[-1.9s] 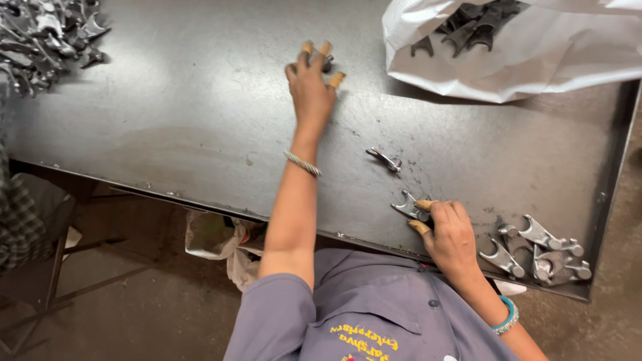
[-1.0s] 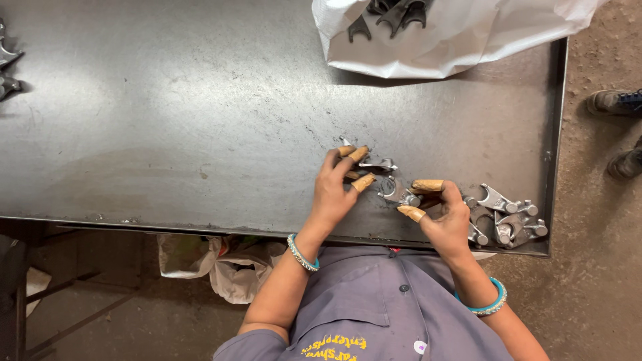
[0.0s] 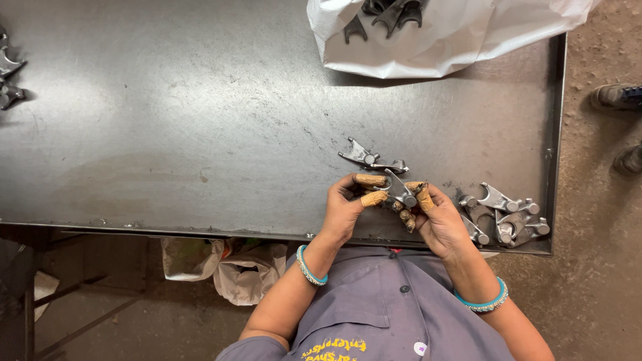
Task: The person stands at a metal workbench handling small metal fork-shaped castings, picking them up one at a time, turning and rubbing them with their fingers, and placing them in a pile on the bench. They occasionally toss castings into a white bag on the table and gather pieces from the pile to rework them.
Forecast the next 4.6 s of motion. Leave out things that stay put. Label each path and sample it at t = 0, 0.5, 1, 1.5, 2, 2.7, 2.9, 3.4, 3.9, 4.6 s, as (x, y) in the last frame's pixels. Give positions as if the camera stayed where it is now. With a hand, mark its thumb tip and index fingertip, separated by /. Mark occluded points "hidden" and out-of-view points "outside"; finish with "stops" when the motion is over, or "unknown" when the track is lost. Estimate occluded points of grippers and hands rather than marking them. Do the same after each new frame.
metal fork casting: (399, 191) (390, 191) (388, 189) (395, 184) (387, 184) (334, 184) (342, 184) (363, 186) (364, 189) (262, 173)
metal fork casting: (391, 166) (391, 166) (391, 166) (391, 166) (391, 166) (389, 178) (403, 184) (426, 189) (422, 189) (270, 172)
metal fork casting: (359, 154) (359, 154) (359, 154) (359, 154) (359, 154) (359, 154) (361, 160) (374, 159) (388, 168) (388, 170)
left hand: (379, 194)/(376, 180) (369, 193)/(368, 181) (366, 191)/(366, 180) (368, 188)/(369, 174) (354, 176)/(364, 173) (358, 185)/(341, 158) (367, 189)/(355, 156) (377, 195)/(374, 166) (378, 185)/(384, 175) (285, 163)/(264, 139)
right hand: (422, 190)/(410, 187) (398, 217)/(415, 180) (391, 208)/(409, 182) (417, 192)/(404, 182) (403, 200)/(396, 186) (402, 188)/(407, 166) (418, 200)/(424, 176) (449, 186)/(429, 186) (448, 188)/(427, 185) (372, 183)/(398, 156)

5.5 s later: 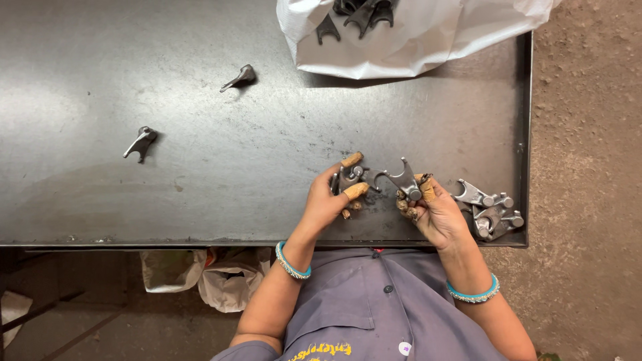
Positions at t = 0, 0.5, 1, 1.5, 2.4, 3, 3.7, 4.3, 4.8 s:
metal fork casting: (337, 183) (324, 182) (327, 204) (300, 189) (333, 214) (347, 133) hidden hidden hidden
metal fork casting: (344, 180) (336, 183) (328, 192) (311, 192) (335, 201) (349, 117) hidden hidden hidden
metal fork casting: (403, 180) (406, 185) (338, 190) (320, 194) (346, 203) (359, 123) hidden hidden hidden
metal fork casting: (361, 178) (368, 177) (359, 175) (369, 181) (388, 190) (410, 169) (396, 175) (385, 185) (354, 193)
left hand: (364, 186)/(359, 157) (348, 180)/(350, 166) (323, 170)/(343, 167) (320, 178)/(326, 168) (344, 187)/(352, 180) (363, 97)/(377, 95) (376, 143)/(378, 135) (369, 185)/(368, 176) (338, 193)/(337, 183)
right hand: (425, 180)/(416, 180) (429, 181)/(418, 183) (369, 186)/(377, 174) (367, 189)/(372, 169) (410, 188)/(406, 168) (431, 178)/(425, 170) (402, 191)/(414, 177) (396, 194)/(407, 189) (372, 207)/(381, 185)

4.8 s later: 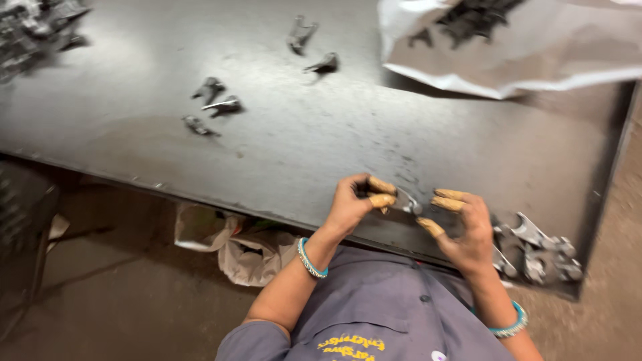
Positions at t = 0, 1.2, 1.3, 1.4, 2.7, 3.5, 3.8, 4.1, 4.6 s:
metal fork casting: (406, 203) (352, 219) (352, 219) (352, 219) (351, 232) stops
metal fork casting: (323, 65) (332, 106) (349, 124) (391, 160) (461, 204) (461, 204) (461, 204) (461, 204) (445, 206)
metal fork casting: (223, 105) (291, 103) (312, 112) (356, 145) (436, 178) stops
metal fork casting: (209, 89) (298, 93) (320, 103) (365, 131) (424, 151) stops
metal fork casting: (199, 126) (289, 122) (308, 130) (352, 153) (448, 187) stops
metal fork casting: (301, 34) (336, 89) (353, 107) (399, 142) (428, 225) (462, 213) (461, 211) (429, 206) (375, 182)
left hand: (391, 199)/(391, 189) (301, 141)/(303, 83) (315, 145)/(324, 91) (354, 166)/(367, 117) (358, 218)/(348, 206) (423, 202)/(433, 199) (419, 203)/(429, 199) (400, 189)/(422, 192) (398, 186)/(393, 169)
right hand: (423, 222)/(440, 201) (346, 115)/(325, 89) (361, 132)/(343, 105) (405, 171)/(392, 141) (427, 245)/(445, 234) (471, 230)/(475, 222) (453, 230)/(483, 224) (439, 229)/(461, 216) (454, 218)/(461, 197)

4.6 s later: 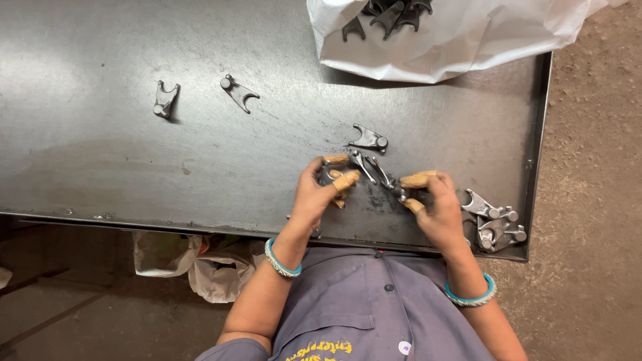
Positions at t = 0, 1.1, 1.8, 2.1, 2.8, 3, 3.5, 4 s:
metal fork casting: (398, 190) (417, 190) (342, 182) (356, 187) (319, 175) (312, 187) (323, 210) (321, 209)
metal fork casting: (361, 164) (361, 164) (361, 164) (361, 164) (361, 164) (361, 164) (407, 182) (400, 184)
metal fork casting: (380, 171) (380, 171) (396, 172) (417, 180) (353, 217) (336, 219) (340, 225) (333, 229)
metal fork casting: (329, 175) (356, 197) (337, 190) (351, 182) (312, 171) (306, 183) (319, 212) (317, 210)
left hand: (352, 176)/(346, 160) (370, 184)/(378, 176) (348, 170)/(355, 147) (367, 183)/(366, 149) (336, 170)/(334, 141) (332, 194)/(335, 169) (332, 233)/(347, 215) (333, 230)/(344, 214)
right hand: (409, 199)/(413, 178) (436, 192)/(430, 184) (396, 187)/(409, 164) (427, 199)/(433, 174) (356, 232)/(357, 220) (371, 193)/(379, 179) (404, 193)/(424, 178) (382, 186)/(399, 173)

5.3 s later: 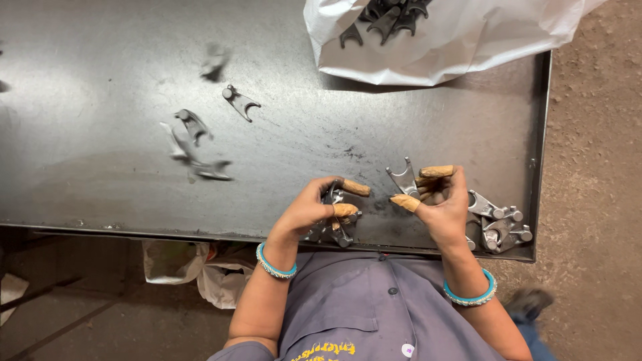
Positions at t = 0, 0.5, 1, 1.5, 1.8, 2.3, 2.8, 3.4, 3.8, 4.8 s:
metal fork casting: (334, 198) (351, 186) (381, 175) hidden hidden hidden hidden hidden hidden hidden
metal fork casting: (340, 235) (340, 235) (340, 235) (340, 235) (340, 235) (340, 235) (340, 235) (333, 232) (328, 230) (290, 229)
metal fork casting: (330, 201) (348, 194) (375, 176) hidden hidden hidden hidden hidden hidden hidden
metal fork casting: (192, 124) (192, 124) (192, 124) (192, 124) (181, 113) (207, 152) (306, 148) (356, 155) stops
metal fork casting: (241, 102) (241, 102) (241, 102) (241, 102) (241, 102) (220, 121) (317, 132) (373, 134) stops
metal fork casting: (177, 145) (177, 145) (177, 145) (177, 145) (198, 152) (226, 161) (319, 167) (407, 151) stops
metal fork casting: (211, 170) (211, 170) (211, 170) (211, 170) (211, 170) (211, 170) (329, 170) (371, 173) (390, 194) (397, 192)
metal fork casting: (214, 63) (214, 63) (214, 63) (214, 63) (214, 63) (233, 91) (333, 131) (424, 145) stops
left hand: (353, 210)/(360, 191) (369, 190)/(375, 177) (398, 159)/(394, 155) (399, 66)/(379, 37) (256, 151)/(199, 113) (232, 175)/(205, 121) (327, 180)/(303, 130) (371, 225)/(369, 208) (337, 223)/(338, 215) (378, 203)/(378, 192)
right hand: (397, 196)/(426, 173) (421, 192)/(413, 180) (430, 176)/(436, 166) (401, 184)/(403, 166) (322, 152)/(324, 138) (235, 114)/(229, 74) (328, 145)/(324, 121) (371, 181)/(372, 159) (380, 203)/(393, 184) (415, 191)/(402, 176)

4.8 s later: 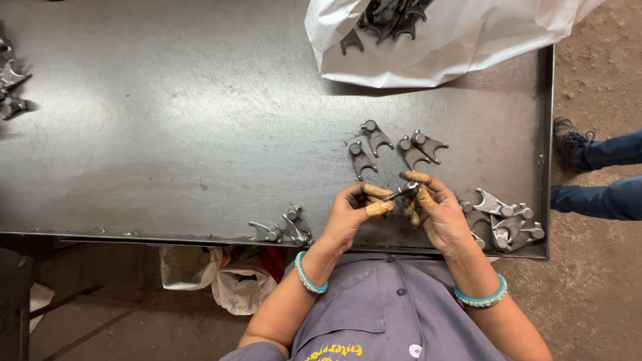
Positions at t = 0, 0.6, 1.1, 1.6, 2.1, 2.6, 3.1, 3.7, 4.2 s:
metal fork casting: (360, 158) (360, 158) (360, 158) (362, 163) (385, 174) stops
metal fork casting: (412, 153) (412, 153) (403, 205) (402, 201) (416, 193) (370, 204) (361, 208) (377, 131) hidden
metal fork casting: (401, 193) (367, 195) (342, 181) (344, 184) (362, 199) (364, 213) (351, 210) (369, 137) hidden
metal fork casting: (429, 145) (429, 145) (429, 145) (429, 145) (429, 145) (429, 145) (427, 155) (432, 190) (418, 199)
left hand: (384, 205)/(384, 195) (345, 173)/(369, 173) (349, 165)/(344, 144) (352, 163)/(350, 145) (368, 183)/(370, 162) (351, 170)/(383, 186) (342, 171)/(373, 186) (343, 90)/(391, 103) (391, 110)/(388, 89)
right hand: (421, 192)/(408, 178) (395, 182)/(403, 165) (398, 196)/(416, 175) (405, 213)/(410, 188) (433, 198)/(426, 185) (395, 197)/(397, 182) (411, 163)/(429, 145) (426, 203)/(442, 184) (439, 197)/(433, 180)

